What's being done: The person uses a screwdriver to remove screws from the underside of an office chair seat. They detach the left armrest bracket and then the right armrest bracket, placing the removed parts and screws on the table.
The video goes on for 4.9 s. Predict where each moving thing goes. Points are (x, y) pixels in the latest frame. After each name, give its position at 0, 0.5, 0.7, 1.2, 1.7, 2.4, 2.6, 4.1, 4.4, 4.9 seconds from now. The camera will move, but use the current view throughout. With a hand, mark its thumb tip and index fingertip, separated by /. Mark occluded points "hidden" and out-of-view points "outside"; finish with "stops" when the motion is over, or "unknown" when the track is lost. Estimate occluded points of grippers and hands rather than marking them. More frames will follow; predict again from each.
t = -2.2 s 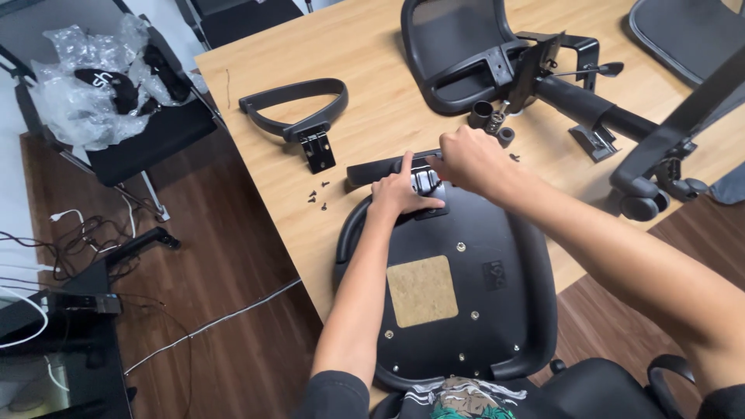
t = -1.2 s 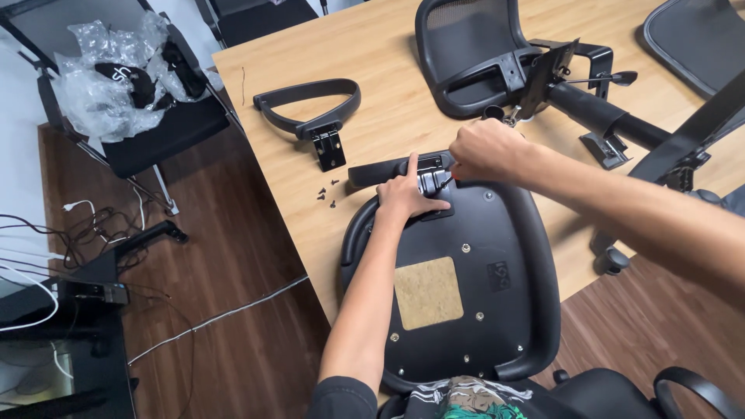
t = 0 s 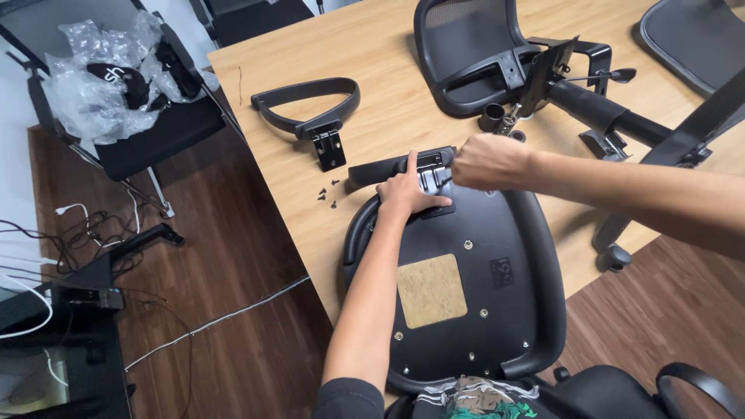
screwdriver with orange and blue handle: (454, 176) (465, 163) (466, 164) (468, 164) (467, 171) (468, 169) (466, 168) (469, 165) (473, 162) (478, 163)
right hand: (467, 170)/(481, 169) (457, 154)/(483, 146) (463, 161)/(478, 145) (473, 166)/(467, 154) (464, 160)/(470, 158) (448, 162)/(464, 145) (450, 153)/(464, 149) (452, 148)/(472, 143) (470, 156)/(466, 145) (462, 140)/(486, 141)

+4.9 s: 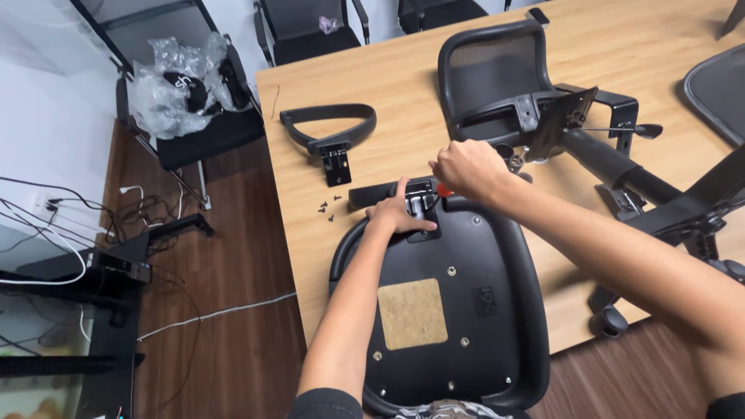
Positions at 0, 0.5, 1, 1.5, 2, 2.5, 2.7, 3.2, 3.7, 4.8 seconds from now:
screwdriver with orange and blue handle: (443, 190) (442, 186) (443, 185) (431, 195) (432, 192) (436, 187) (429, 189) stops
left hand: (434, 232)/(404, 175) (433, 232)/(402, 175) (433, 232)/(403, 175) (432, 231)/(404, 177) (432, 230)/(404, 174) (423, 207)/(416, 186) (425, 208)/(425, 198) stops
right hand: (429, 166)/(454, 170) (454, 184)/(441, 175) (427, 160)/(451, 159) (417, 191)/(430, 171) (435, 187)/(433, 177) (419, 175)/(441, 162) (426, 182)/(432, 169) (414, 179)/(429, 163) (423, 196)/(410, 169) (431, 192)/(423, 183)

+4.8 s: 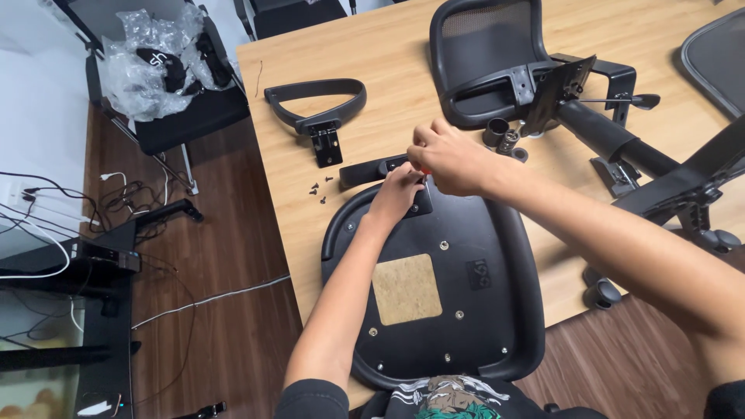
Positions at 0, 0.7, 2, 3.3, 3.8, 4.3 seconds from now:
screwdriver with orange and blue handle: (426, 169) (427, 167) (328, 179) (450, 172) (446, 193) (452, 191)
small black screw: hidden hidden (320, 195) (329, 210) stops
left hand: (424, 187)/(424, 177) (429, 190)/(422, 180) (323, 202)/(322, 196) (423, 203)/(396, 151) stops
right hand: (432, 170)/(423, 160) (427, 164)/(420, 151) (336, 177)/(332, 163) (459, 161)/(464, 144) (450, 189)/(456, 167) (454, 183)/(470, 170)

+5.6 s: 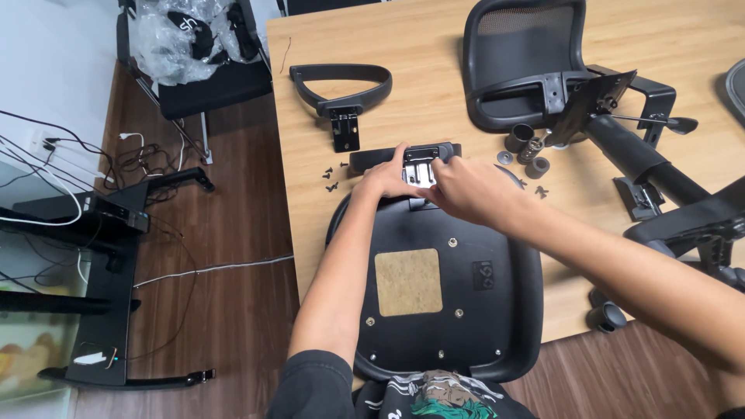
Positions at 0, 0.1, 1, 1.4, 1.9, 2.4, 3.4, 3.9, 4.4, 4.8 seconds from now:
right hand: (423, 191)/(445, 178) (422, 189)/(446, 179) (428, 187)/(445, 176) (424, 198)/(423, 170) (449, 187)/(430, 180) (437, 182)/(437, 170) (419, 186)/(424, 171) (451, 185)/(433, 180) (427, 187)/(433, 172) (424, 183)/(445, 164)

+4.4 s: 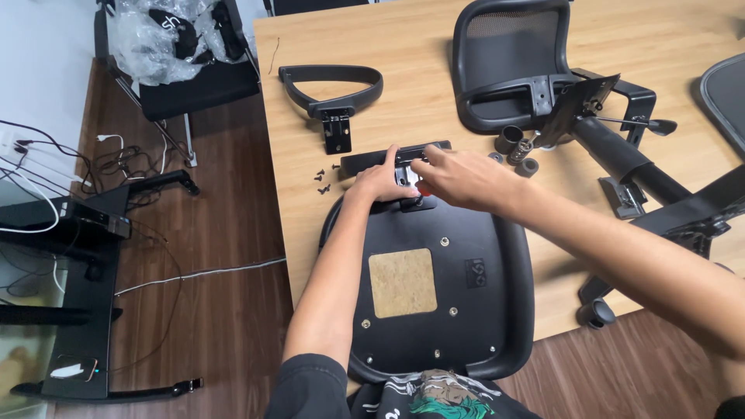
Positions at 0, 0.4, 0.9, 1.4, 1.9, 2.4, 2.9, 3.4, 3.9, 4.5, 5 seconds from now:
right hand: (422, 186)/(428, 172) (420, 183)/(440, 164) (422, 196)/(417, 167) (435, 199)/(418, 186) (440, 188)/(421, 178) (432, 191)/(415, 180) (422, 182)/(429, 164) (421, 172)/(428, 153) (419, 167)/(434, 154) (434, 190)/(413, 183) (438, 179)/(425, 167)

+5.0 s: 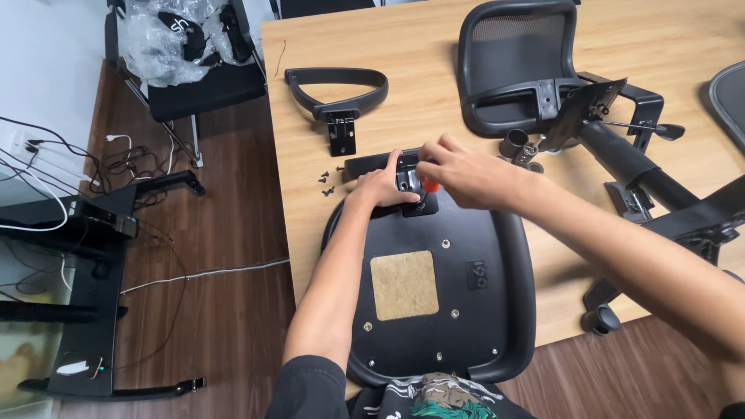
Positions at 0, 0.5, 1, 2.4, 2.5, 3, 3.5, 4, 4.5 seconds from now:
screwdriver with orange and blue handle: (431, 185) (433, 185) (433, 184) (423, 182) (426, 179) (468, 235) (458, 233) (457, 225) (452, 227)
right hand: (439, 184)/(426, 171) (441, 177)/(438, 162) (440, 177)/(427, 159) (420, 178)/(413, 165) (423, 179)/(414, 166) (425, 212)/(430, 200) (420, 204)/(429, 194) (420, 209)/(430, 198) (412, 208)/(416, 202)

